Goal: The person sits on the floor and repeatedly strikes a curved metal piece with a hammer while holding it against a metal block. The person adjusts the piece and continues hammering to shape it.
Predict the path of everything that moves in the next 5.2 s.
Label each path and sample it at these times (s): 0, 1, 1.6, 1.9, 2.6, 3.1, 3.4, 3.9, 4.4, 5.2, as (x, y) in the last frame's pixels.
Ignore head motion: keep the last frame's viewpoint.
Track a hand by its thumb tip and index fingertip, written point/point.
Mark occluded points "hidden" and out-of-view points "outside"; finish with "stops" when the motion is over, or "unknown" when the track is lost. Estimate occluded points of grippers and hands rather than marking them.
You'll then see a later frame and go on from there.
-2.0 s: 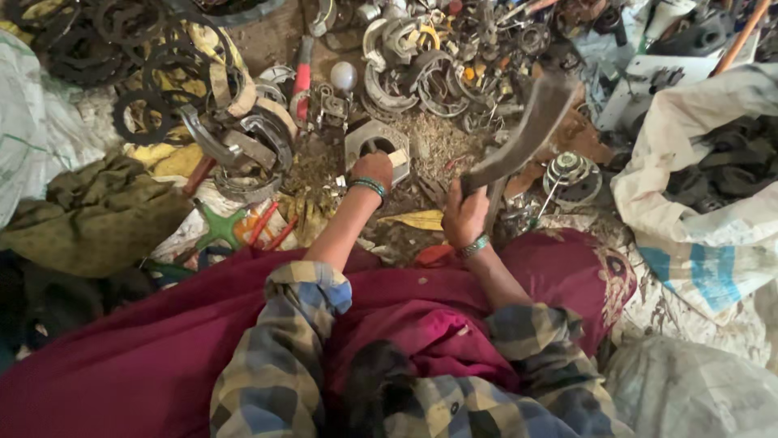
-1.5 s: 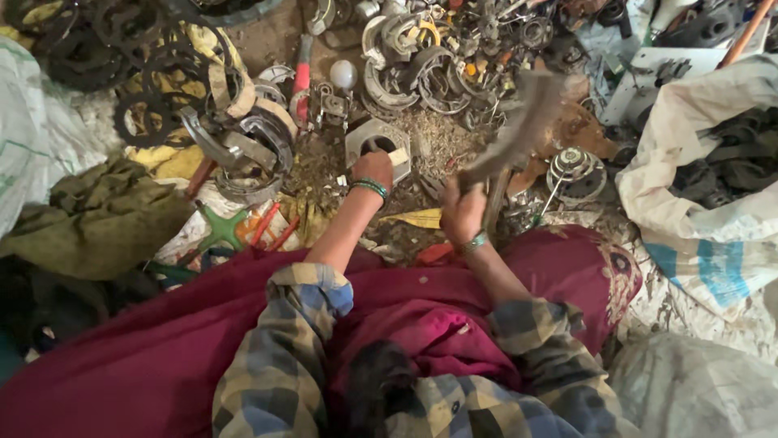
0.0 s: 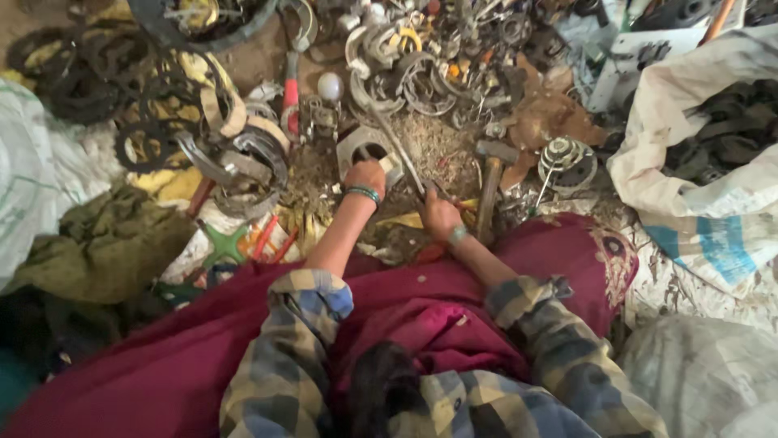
curved metal chopping blade: (399, 151) (390, 153) (473, 132) (395, 150) (452, 137) (427, 144) (419, 133) (464, 129) (469, 127) (421, 130)
right hand: (420, 199)/(433, 190) (414, 200)/(426, 189) (440, 185)/(448, 180) (415, 196)/(425, 184) (429, 186)/(438, 181) (428, 188)/(441, 178) (425, 194)/(437, 188) (437, 187)/(444, 177) (436, 180)/(439, 176) (426, 186)/(436, 185)

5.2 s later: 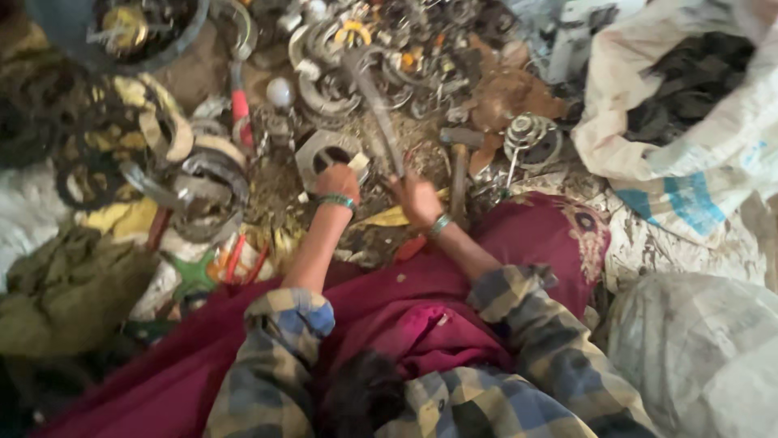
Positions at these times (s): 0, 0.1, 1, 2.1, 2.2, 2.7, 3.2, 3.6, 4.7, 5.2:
curved metal chopping blade: (382, 124) (417, 110) (404, 121) (371, 138) (364, 135) (374, 137) (378, 137) (389, 151) (387, 186) (387, 186)
curved brake shoe with tan lining: (356, 163) (358, 164) (356, 170) (354, 159) (355, 161) (357, 162) (356, 162) (354, 159) (402, 136) (387, 150)
left hand: (347, 178)/(345, 180) (346, 177)/(345, 180) (345, 178)/(343, 182) (343, 167)/(341, 172) (344, 167)/(342, 169) (346, 172)/(340, 169) (344, 175)/(343, 176) (338, 176)/(336, 172) (390, 162)/(371, 120) (386, 124)/(382, 115)
right hand: (395, 182)/(405, 178) (407, 177)/(411, 172) (402, 182)/(409, 178) (384, 176)/(394, 169) (382, 176)/(396, 170) (390, 180)/(400, 175) (398, 185)/(409, 184) (399, 183)/(407, 190) (389, 170)/(395, 147) (380, 181)/(388, 150)

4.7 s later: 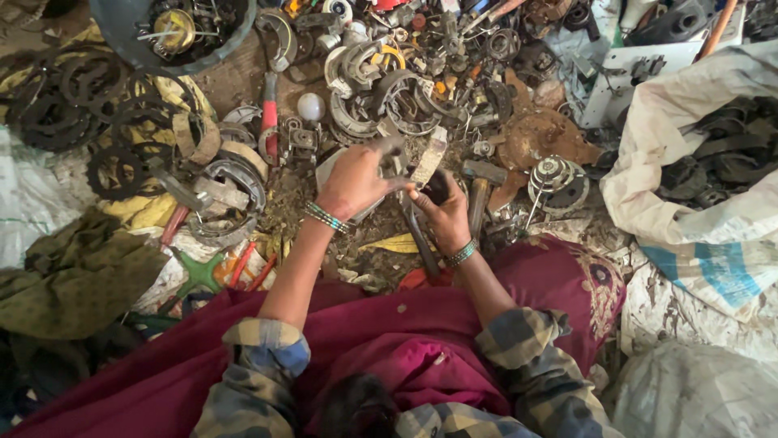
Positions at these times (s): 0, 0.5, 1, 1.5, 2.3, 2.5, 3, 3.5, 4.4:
curved metal chopping blade: (407, 207) (407, 207) (407, 207) (407, 207) (401, 197) (402, 196) (404, 194) (397, 192) (419, 146)
curved brake shoe with tan lining: (428, 162) (411, 175) (386, 198) (386, 192) (368, 168) (369, 169) (374, 174) (379, 171) (380, 174)
left hand: (412, 188)/(399, 143) (414, 150)/(410, 140) (407, 175)/(392, 160) (393, 160)/(359, 179) (356, 142)/(343, 172) (359, 145)/(345, 174) (363, 146)/(348, 174) (368, 146)/(357, 179) (365, 151)/(358, 179)
right hand: (411, 194)/(419, 171) (400, 203)/(411, 174) (400, 216)/(397, 193) (409, 201)/(406, 184) (413, 222)/(421, 213) (414, 221)/(423, 213) (407, 234)/(425, 224) (402, 231)/(406, 229) (414, 222)/(428, 211)

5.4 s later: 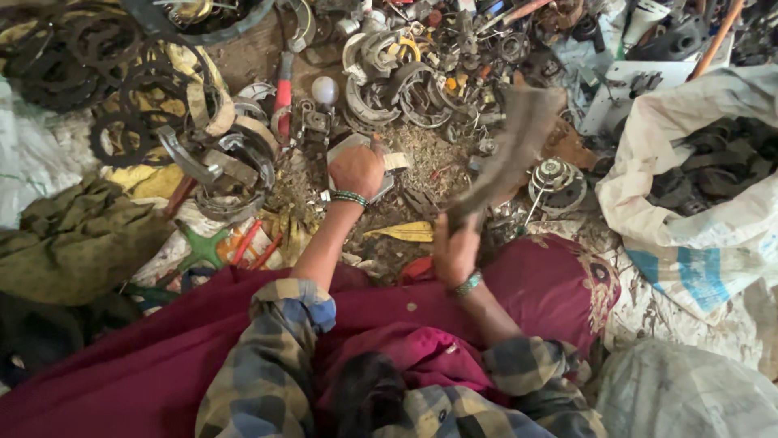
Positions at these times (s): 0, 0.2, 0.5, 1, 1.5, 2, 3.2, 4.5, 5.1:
curved metal chopping blade: (504, 168) (429, 174) (484, 171) (428, 172) (412, 180) (409, 170) (486, 159) (436, 170) (454, 151)
right hand: (437, 219)/(451, 214) (420, 227)/(436, 214) (432, 230)/(447, 220) (424, 228)/(442, 217) (421, 226)/(433, 218) (417, 227)/(427, 222) (444, 231)/(457, 222) (427, 224)/(439, 214) (434, 228)/(452, 219)

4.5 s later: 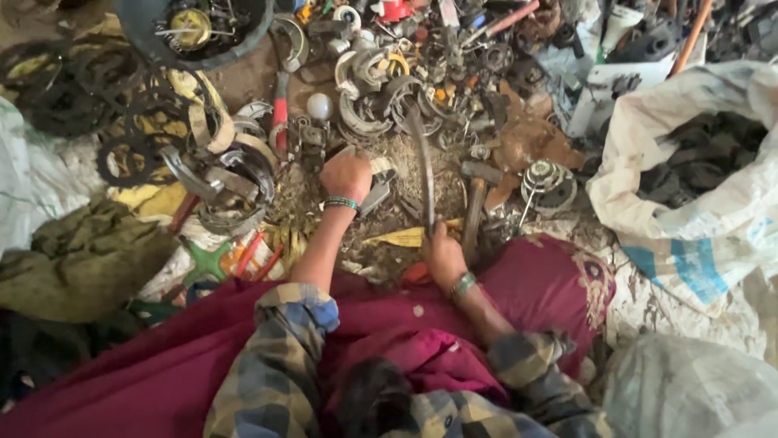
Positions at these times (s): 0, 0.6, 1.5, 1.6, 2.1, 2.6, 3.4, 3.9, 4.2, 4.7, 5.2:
curved metal chopping blade: (427, 174) (442, 154) (401, 168) (442, 149) (437, 144) (449, 151) (404, 178) (416, 177) (506, 179) (402, 165) (405, 161)
left hand: (365, 142)/(357, 161) (364, 145)/(354, 168) (369, 156)/(360, 171) (369, 155)/(361, 174) (364, 150)/(355, 173) (353, 144)/(346, 168) (361, 144)/(351, 170) (345, 145)/(338, 159) (345, 150)/(337, 172) (339, 146)/(332, 172) (357, 146)/(346, 174)
right hand: (422, 228)/(434, 217) (429, 231)/(446, 221) (416, 223)/(426, 219) (429, 224)/(442, 219) (427, 222)/(441, 214) (433, 225)/(447, 216) (416, 235)/(426, 222) (421, 228)/(431, 212) (437, 209)/(447, 206) (407, 226)/(422, 216) (410, 231)/(421, 222)

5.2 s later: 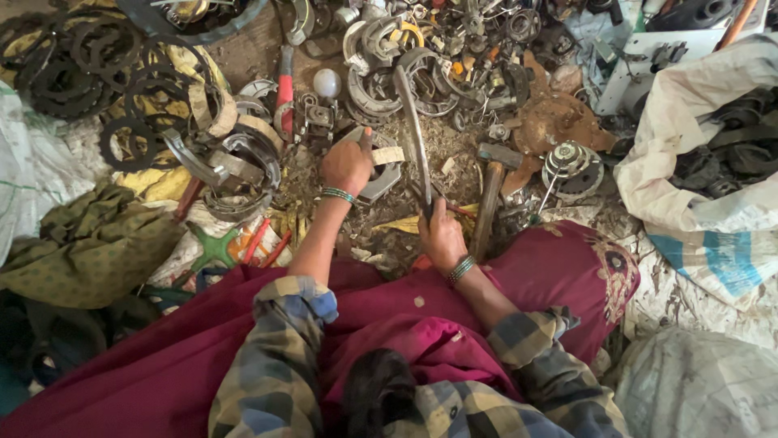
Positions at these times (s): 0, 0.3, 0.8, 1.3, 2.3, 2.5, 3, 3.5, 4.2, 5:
curved metal chopping blade: (418, 146) (411, 146) (439, 142) (400, 156) (423, 150) (436, 164) (513, 164) (535, 189) (416, 161) (416, 201)
curved brake shoe with tan lining: (384, 155) (389, 155) (379, 149) (375, 156) (379, 168) (380, 166) (380, 164) (376, 164) (376, 161) (418, 171)
left hand: (368, 131)/(357, 160) (371, 132)/(361, 160) (362, 133)/(353, 165) (353, 138)/(348, 164) (351, 134)/(355, 163) (351, 138)/(352, 162) (346, 135)/(350, 159) (344, 136)/(348, 160) (349, 132)/(342, 162) (385, 132)/(374, 167)
right hand: (422, 219)/(434, 210) (421, 216)/(434, 207) (430, 210)/(443, 206) (416, 229)/(429, 217) (425, 218)/(436, 208) (427, 220)/(440, 213) (446, 213)/(452, 205) (448, 210)/(454, 203) (413, 215)/(426, 209) (449, 197)/(460, 170)

